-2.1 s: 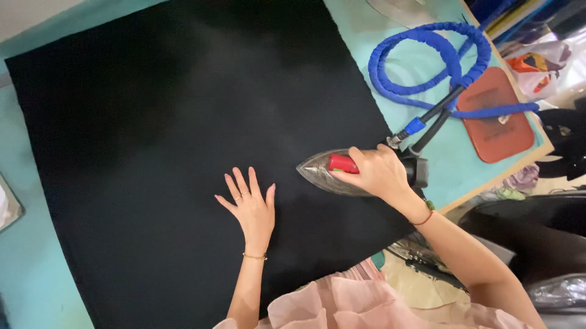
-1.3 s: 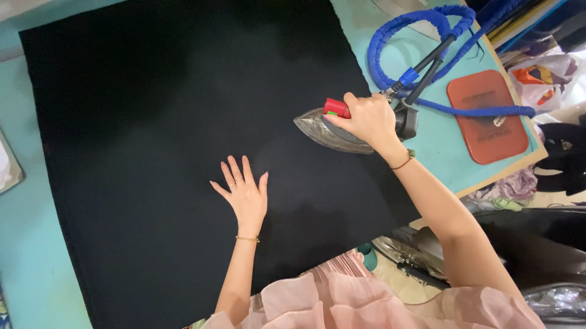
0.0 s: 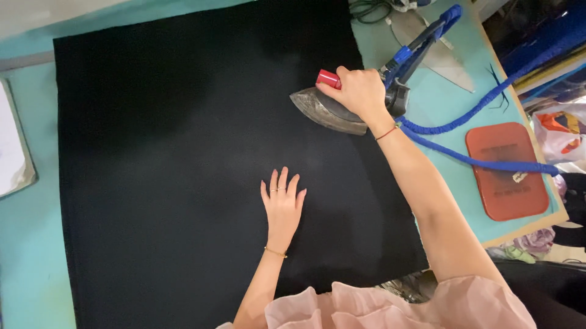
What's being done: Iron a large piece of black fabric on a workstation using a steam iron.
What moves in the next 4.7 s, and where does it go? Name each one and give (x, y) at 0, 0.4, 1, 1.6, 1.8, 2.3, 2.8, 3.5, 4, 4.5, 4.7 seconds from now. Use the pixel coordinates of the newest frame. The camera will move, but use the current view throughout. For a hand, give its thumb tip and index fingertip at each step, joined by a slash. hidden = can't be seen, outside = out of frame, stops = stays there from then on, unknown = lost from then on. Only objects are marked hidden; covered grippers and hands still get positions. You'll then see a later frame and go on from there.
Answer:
steam iron with red handle: (343, 105) (341, 89) (341, 121) (339, 106) (337, 98) (333, 68) (332, 62) (333, 60) (337, 58) (337, 75) (339, 105)
left hand: (304, 189)/(296, 175) (297, 180)/(284, 164) (266, 150)/(250, 135) (266, 91)/(262, 83) (257, 78)/(252, 66) (243, 81)/(237, 66) (229, 81)/(220, 68) (212, 80)/(211, 72) (232, 81)/(229, 75) (225, 71)/(228, 69) (226, 72)/(227, 70)
right hand: (319, 85)/(344, 82) (317, 68)/(342, 63) (317, 114)/(346, 109) (317, 99)/(346, 95) (315, 93)/(345, 87) (311, 53)/(340, 45) (312, 48)/(339, 42) (311, 44)/(337, 35) (314, 43)/(341, 34) (314, 65)/(339, 51) (317, 104)/(345, 92)

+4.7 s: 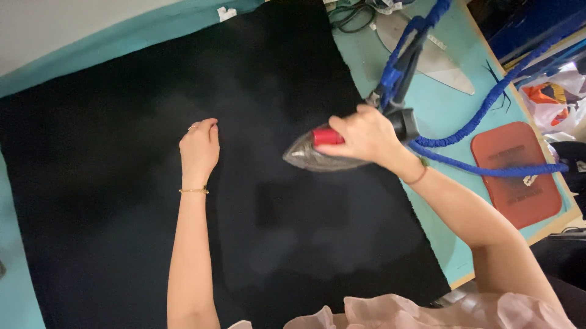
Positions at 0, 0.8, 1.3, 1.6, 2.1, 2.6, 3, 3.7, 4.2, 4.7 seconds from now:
steam iron with red handle: (342, 148) (334, 97) (331, 93) (331, 95) (331, 149) (299, 154) (283, 123) (343, 202) (347, 157) (338, 137)
left hand: (211, 124)/(212, 120) (211, 124)/(213, 119) (214, 124)/(212, 119) (212, 123)/(208, 117) (212, 124)/(205, 113) (217, 131)/(203, 112) (206, 127)/(188, 106) (205, 127)/(187, 107) (201, 161)/(176, 142) (131, 249)/(98, 245)
right hand: (318, 151)/(347, 134) (308, 88)/(333, 69) (305, 81)/(332, 69) (306, 84)/(335, 72) (308, 154)/(336, 134) (270, 156)/(298, 140) (247, 112)/(279, 103) (319, 216)/(344, 200) (321, 147)/(352, 142) (310, 123)/(341, 119)

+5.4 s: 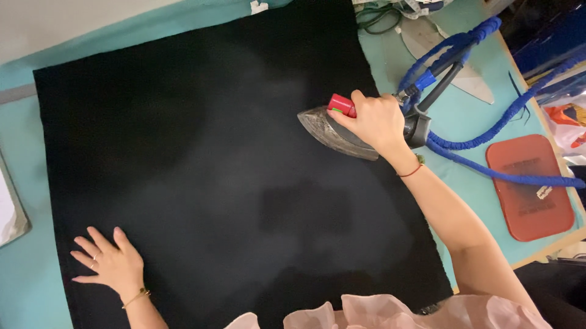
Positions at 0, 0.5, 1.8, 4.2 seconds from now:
steam iron with red handle: (357, 129) (349, 168) (325, 203) (541, 216)
left hand: (118, 231)/(89, 230) (102, 270)/(69, 278) outside outside
right hand: (330, 112)/(361, 112) (322, 165)/(350, 158) (301, 182)/(330, 180) (556, 199)/outside

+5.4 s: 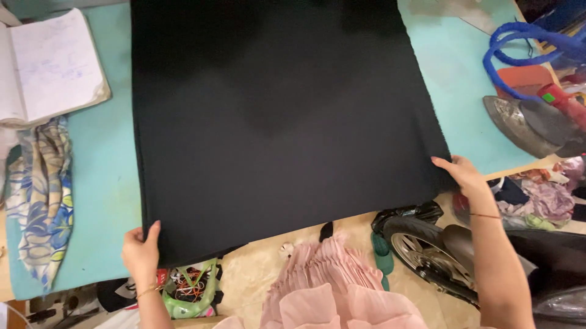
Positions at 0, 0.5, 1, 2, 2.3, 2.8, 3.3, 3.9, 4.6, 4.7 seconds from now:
steam iron with red handle: (536, 122) (536, 122) (536, 122) (536, 122) (536, 122) (536, 122) (536, 122) (557, 117) (475, 123) (436, 125)
large black fabric: (284, 105) (292, 103) (286, 105) (299, 147) (291, 146) (299, 103) stops
left hand: (155, 225)/(140, 232) (146, 227)/(142, 234) (149, 227)/(137, 235) (160, 309)/(160, 305) (177, 292)/(180, 289) (182, 265)/(176, 268) (325, 171)/(308, 151) (351, 145)/(334, 127) (349, 144)/(331, 126) (346, 143)/(328, 126)
right hand: (436, 157)/(443, 159) (440, 161)/(443, 166) (440, 160)/(441, 166) (506, 216)/(508, 220) (451, 210)/(451, 211) (451, 192)/(460, 187) (551, 140)/outside (569, 116)/outside (478, 109)/(493, 101) (435, 109)/(452, 101)

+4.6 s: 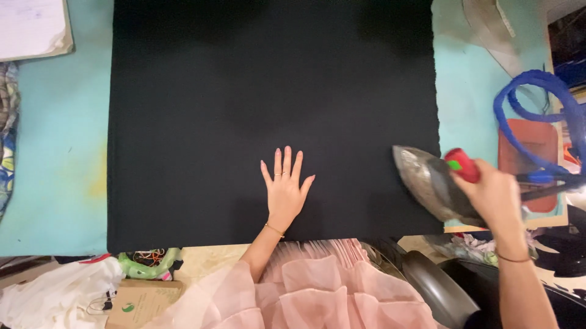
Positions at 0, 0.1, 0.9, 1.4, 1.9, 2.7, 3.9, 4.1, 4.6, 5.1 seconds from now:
steam iron with red handle: (446, 186) (407, 179) (320, 136) (318, 93) (316, 87) (312, 69) (304, 24) (305, 29) (311, 68) (316, 86)
left hand: (313, 176)/(299, 153) (310, 175)/(295, 152) (266, 165)/(245, 146) (266, 167)/(246, 147) (288, 168)/(270, 145) (296, 166)/(279, 141) stops
right hand: (453, 173)/(470, 169) (409, 165)/(429, 161) (296, 125)/(321, 122) (292, 70)/(320, 71) (289, 64)/(317, 64) (285, 40)/(313, 43) outside outside (284, 39)/(311, 42) (289, 59)/(317, 62)

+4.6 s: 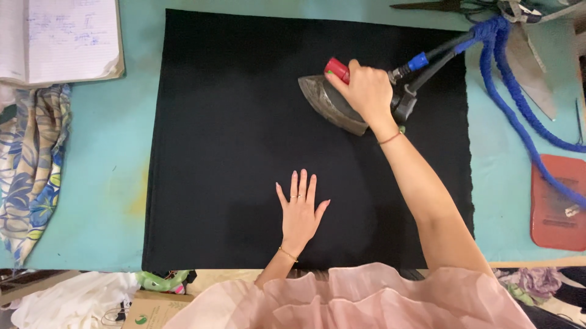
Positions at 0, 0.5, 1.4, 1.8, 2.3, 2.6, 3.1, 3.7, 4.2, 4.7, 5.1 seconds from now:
steam iron with red handle: (349, 101) (354, 120) (356, 118) (351, 103) (343, 73) (340, 52) (356, 95) (354, 192) (317, 172) (315, 141) (316, 87)
left hand: (329, 201)/(313, 176) (329, 202)/(314, 177) (333, 201)/(318, 175) (338, 202)/(322, 174) (338, 195)/(321, 168) (338, 194)/(320, 166) (338, 193)/(319, 167) (231, 196)/(206, 182) (180, 202)/(156, 189) (183, 176)/(161, 163) (174, 165)/(160, 154)
right hand: (328, 76)/(355, 78) (333, 96)/(360, 100) (333, 92)/(361, 97) (329, 78)/(357, 83) (319, 44)/(347, 48) (316, 25)/(344, 27) (334, 71)/(359, 73) (333, 179)/(360, 180) (297, 152)/(325, 158) (293, 118)/(321, 124) (294, 57)/(318, 64)

